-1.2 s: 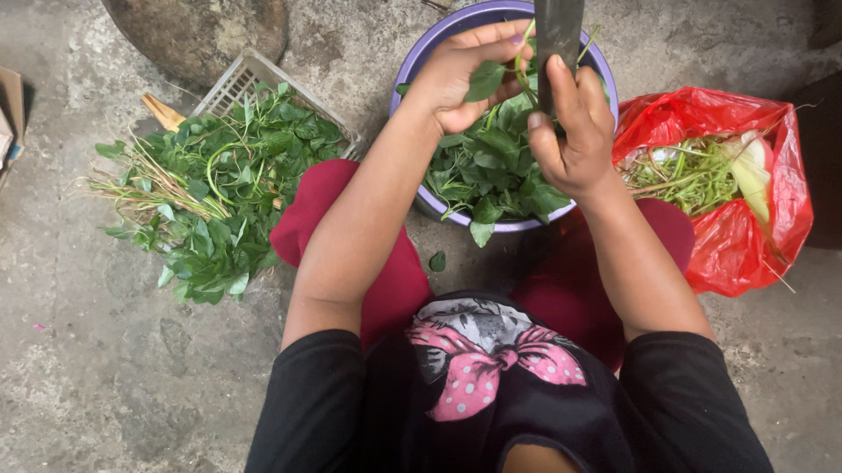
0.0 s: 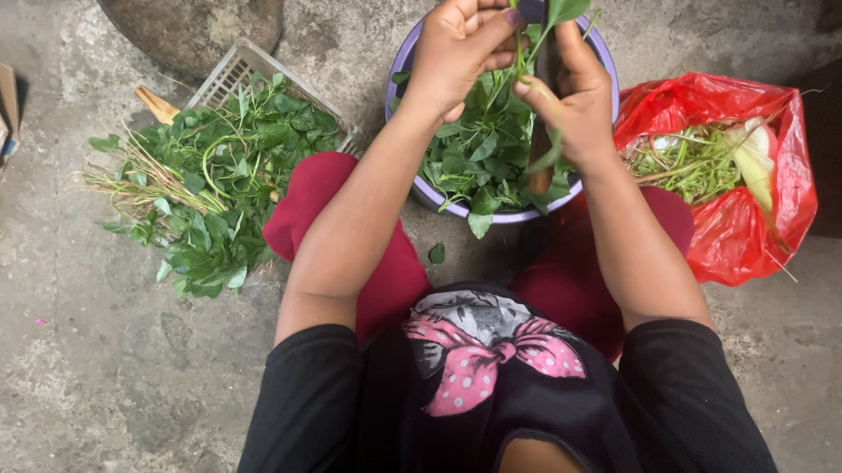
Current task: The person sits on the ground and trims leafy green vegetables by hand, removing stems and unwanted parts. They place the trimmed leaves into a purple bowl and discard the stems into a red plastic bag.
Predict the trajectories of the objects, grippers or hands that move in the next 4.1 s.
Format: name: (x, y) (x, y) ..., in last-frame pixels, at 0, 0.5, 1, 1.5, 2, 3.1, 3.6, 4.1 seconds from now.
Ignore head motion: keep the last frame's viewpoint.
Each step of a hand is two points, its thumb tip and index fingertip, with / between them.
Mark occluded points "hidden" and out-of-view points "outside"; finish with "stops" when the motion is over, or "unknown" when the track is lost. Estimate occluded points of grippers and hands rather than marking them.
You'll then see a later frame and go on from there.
knife with wooden handle: (546, 72) (543, 87) (544, 91) (555, 95) (555, 47) (629, 68) (703, 120) (793, 182)
leafy green sprig with thin stem: (537, 46) (548, 68) (557, 67) (561, 71) hidden (575, 54) hidden hidden
left hand: (508, 14)/(513, 6) (505, 9)/(508, 14) (528, 38)/(521, 22) (528, 39)/(530, 42) unknown
right hand: (518, 84)/(558, 6) (531, 67)/(554, 13) (543, 50)/(549, 6) (548, 43)/(544, 48) (543, 75)/(557, 24) (614, 8)/outside unknown

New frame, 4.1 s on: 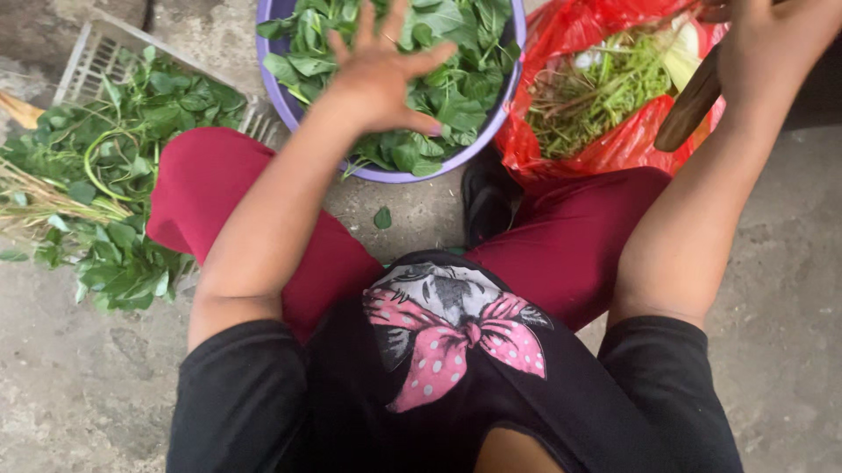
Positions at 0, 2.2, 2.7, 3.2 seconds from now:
knife with wooden handle: (710, 76) (561, 98) (563, 105) (464, 0)
right hand: outside (555, 130)/(552, 46) (563, 111)/(547, 44) outside

